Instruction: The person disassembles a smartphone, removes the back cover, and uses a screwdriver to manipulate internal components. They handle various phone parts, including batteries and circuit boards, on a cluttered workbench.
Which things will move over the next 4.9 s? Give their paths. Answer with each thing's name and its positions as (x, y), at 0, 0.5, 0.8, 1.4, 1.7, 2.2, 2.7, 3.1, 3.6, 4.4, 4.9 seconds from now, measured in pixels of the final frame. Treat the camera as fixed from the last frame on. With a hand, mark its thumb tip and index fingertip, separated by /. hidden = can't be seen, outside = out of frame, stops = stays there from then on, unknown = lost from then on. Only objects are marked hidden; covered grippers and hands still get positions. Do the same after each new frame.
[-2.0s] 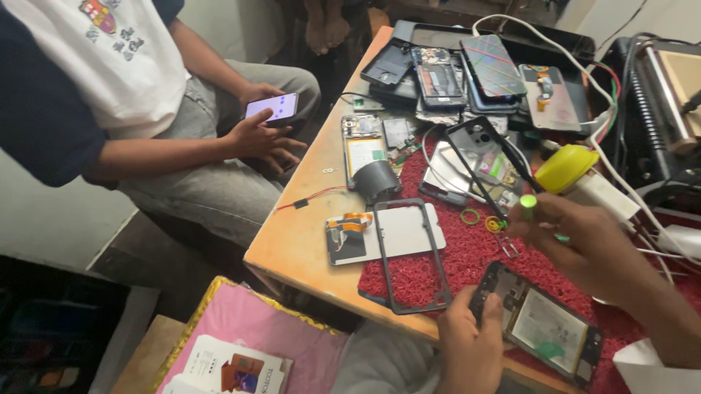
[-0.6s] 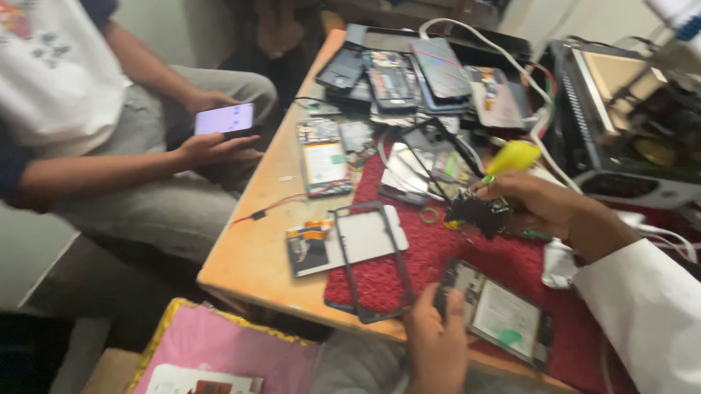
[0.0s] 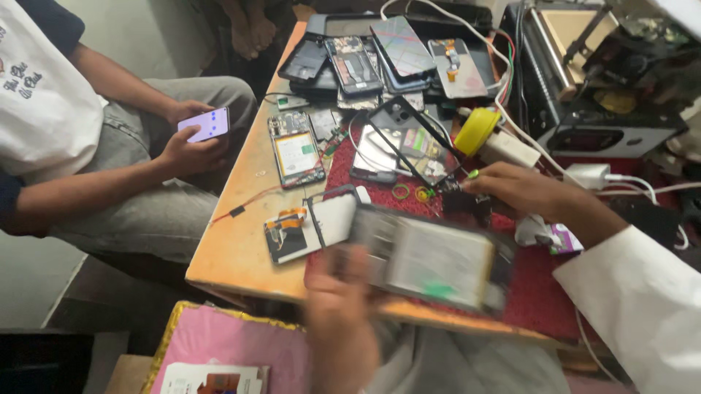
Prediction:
opened smartphone with exposed battery: (429, 260) (92, 292) (136, 286) (367, 300) (394, 307) (428, 317) (439, 315) (442, 314) stops
lime green screwdriver: (472, 175) (473, 181) (475, 204) (478, 245) (484, 231) (491, 212) (491, 205) (486, 201) (486, 231) (483, 219) (524, 217)
curved black magnet holding screws: (464, 202) (465, 209) (459, 206) (459, 236) (464, 245) (471, 229) (470, 223) (468, 219) (468, 211) (469, 211) (476, 216)
left hand: (361, 256)/(359, 237) (6, 335)/(40, 295) (59, 331)/(80, 305) (313, 294)/(324, 285) (343, 294)/(357, 290) (379, 298)/(395, 295) (393, 295)/(409, 294) (395, 293)/(409, 293) (394, 291)/(408, 291) stops
right hand: (475, 184)/(470, 188) (473, 190)/(468, 199) (467, 219)/(461, 199) (465, 266)/(450, 206) (472, 253)/(458, 226) (484, 227)/(479, 209) (481, 219)/(479, 199) (479, 209)/(476, 195) (477, 244)/(479, 227) (476, 230)/(479, 218) (501, 233)/(504, 217)

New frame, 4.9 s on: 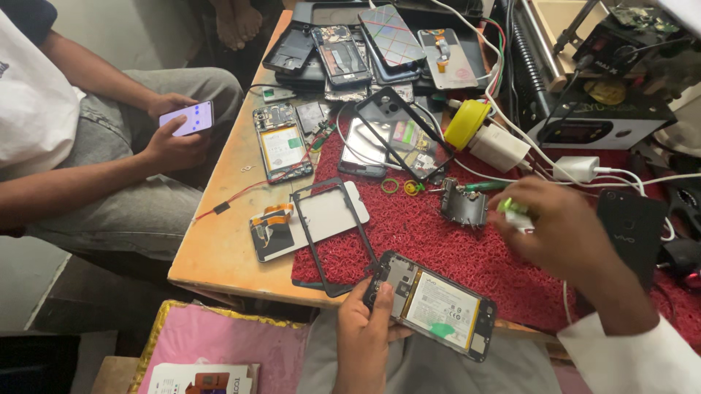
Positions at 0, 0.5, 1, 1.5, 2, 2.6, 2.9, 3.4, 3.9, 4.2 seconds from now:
opened smartphone with exposed battery: (433, 305) (433, 308) (436, 308) (435, 311) (430, 309) (431, 311) (432, 311) (431, 302) (408, 287) (421, 291)
lime green screwdriver: (512, 207) (480, 230) (474, 245) (557, 227) (345, 184) (601, 227) (560, 136) outside outside outside
curved black magnet holding screws: (464, 206) (460, 204) (442, 210) (453, 219) stops
left hand: (386, 285)/(401, 279) (386, 286)/(402, 284) (388, 285)/(402, 285) (387, 285)/(402, 287) (387, 286)/(401, 286) (385, 286)/(399, 282) (385, 287)/(396, 280) (386, 281)/(397, 277) (377, 269)/(372, 255) (378, 278)/(376, 266)
right hand: (489, 223)/(492, 207) (496, 244)/(469, 212) (480, 244)/(454, 219) (516, 204)/(473, 195) (309, 168)/(293, 155) (556, 236)/(533, 225) (532, 152)/(515, 160) (690, 305)/outside outside outside

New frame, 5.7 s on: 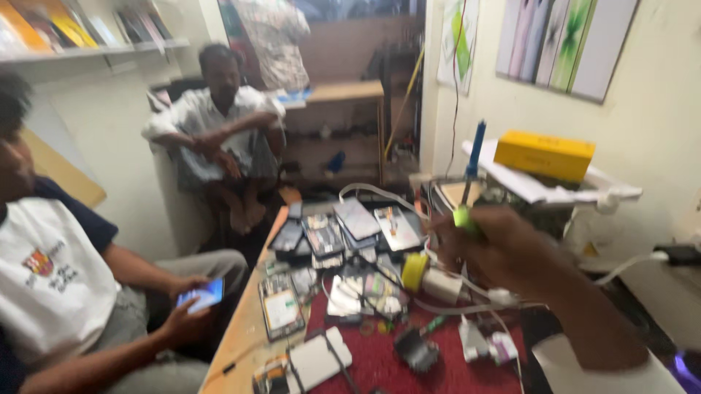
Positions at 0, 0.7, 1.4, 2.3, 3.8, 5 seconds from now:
lime green screwdriver: (463, 222) (444, 339) (448, 325) (459, 351) (462, 362) (436, 369)
curved black magnet holding screws: (416, 350) (416, 350) (409, 336) (418, 357) (415, 358) (409, 361)
right hand: (446, 232)/(444, 237) (440, 361)/(432, 331) (423, 341)/(418, 326) (438, 371)/(432, 349) (442, 366)/(441, 354) (419, 379)/(419, 358)

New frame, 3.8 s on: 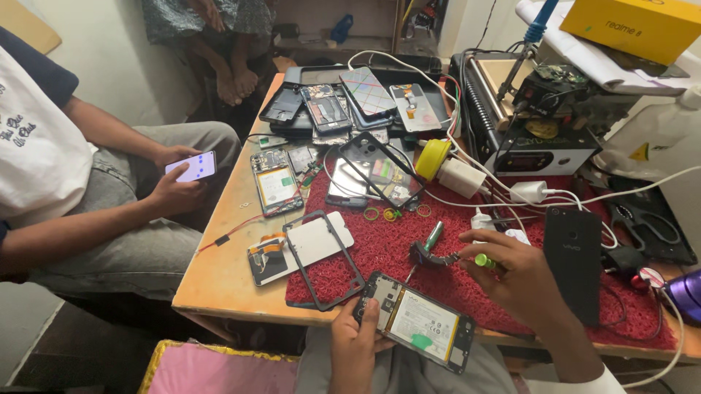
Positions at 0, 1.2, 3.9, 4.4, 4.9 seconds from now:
opened smartphone with exposed battery: (416, 321) (418, 323) hidden (393, 287) (417, 313)
lime green screwdriver: (486, 263) (457, 268) (447, 206) (447, 263) (450, 223)
dark green screwdriver: (432, 239) (432, 239) (432, 239) (432, 239) (433, 270)
right hand: (463, 265)/(464, 253) (437, 275)/(440, 255) (440, 233)/(430, 211) (444, 278)/(441, 267) (453, 234)/(450, 228)

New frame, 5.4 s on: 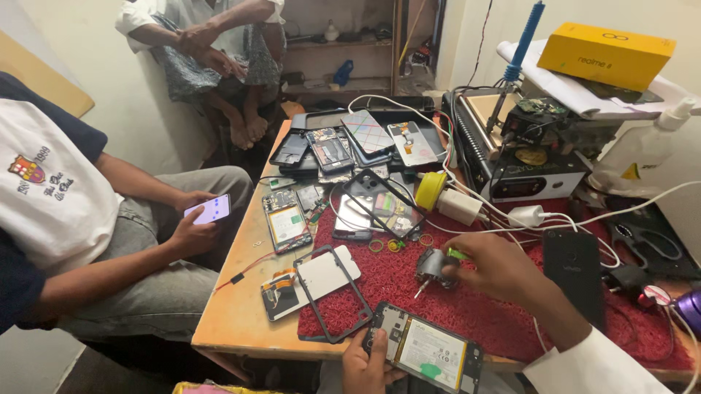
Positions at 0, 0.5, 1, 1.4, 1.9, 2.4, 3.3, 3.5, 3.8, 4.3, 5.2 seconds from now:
lime green screwdriver: (457, 254) (458, 241) (452, 241) (453, 242) (481, 231) (487, 231) (487, 225) (491, 221) (497, 220) (493, 222) (462, 217)
curved black magnet holding screws: (436, 267) (439, 266) (436, 267) (438, 266) (449, 259) stops
dark green screwdriver: (423, 287) (424, 287) (418, 287) (421, 285) (467, 241) (469, 244) (479, 239) (483, 234) (488, 232) (486, 234) (443, 225)
right hand: (447, 274)/(445, 245) (466, 253)/(447, 238) (452, 256)/(444, 247) (457, 255)/(440, 246) (484, 246)/(456, 241) (480, 246)/(465, 240) (469, 252)/(479, 237) (471, 249)/(486, 235) (476, 244)/(491, 229) (477, 243)/(494, 230) (446, 223)/(450, 215)

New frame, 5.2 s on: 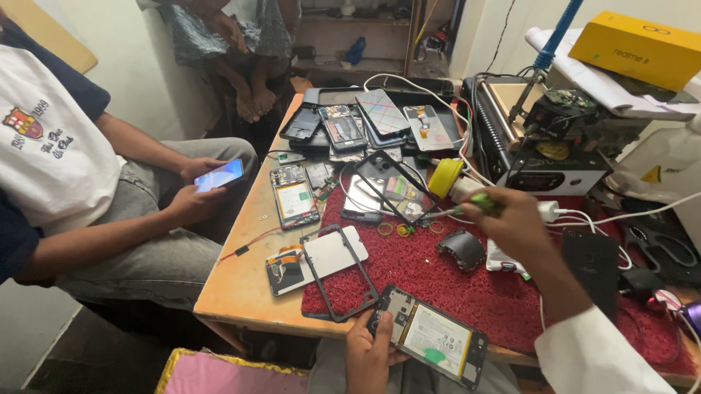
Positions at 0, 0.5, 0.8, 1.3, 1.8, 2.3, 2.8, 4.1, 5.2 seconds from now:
lime green screwdriver: (484, 202) (380, 204) (365, 221) (450, 270) (442, 281) (442, 281) (442, 281) (442, 281) hidden
dark green screwdriver: (458, 210) (360, 209) (350, 225) (356, 221) stops
left hand: (387, 313)/(396, 310) (386, 313)/(396, 311) (386, 314)/(396, 312) (386, 315)/(395, 314) (386, 315)/(395, 315) (389, 314)/(399, 314) (386, 314)/(397, 312) (389, 317)/(400, 314) (417, 316)/(415, 315)
right hand: (462, 209)/(466, 201) (369, 213)/(376, 200) (366, 227)/(367, 215) (455, 279)/(447, 265) (448, 260)/(451, 251) (447, 251)/(454, 251) (460, 246)/(460, 242) (475, 264)/(472, 271) (431, 291)/(428, 291)

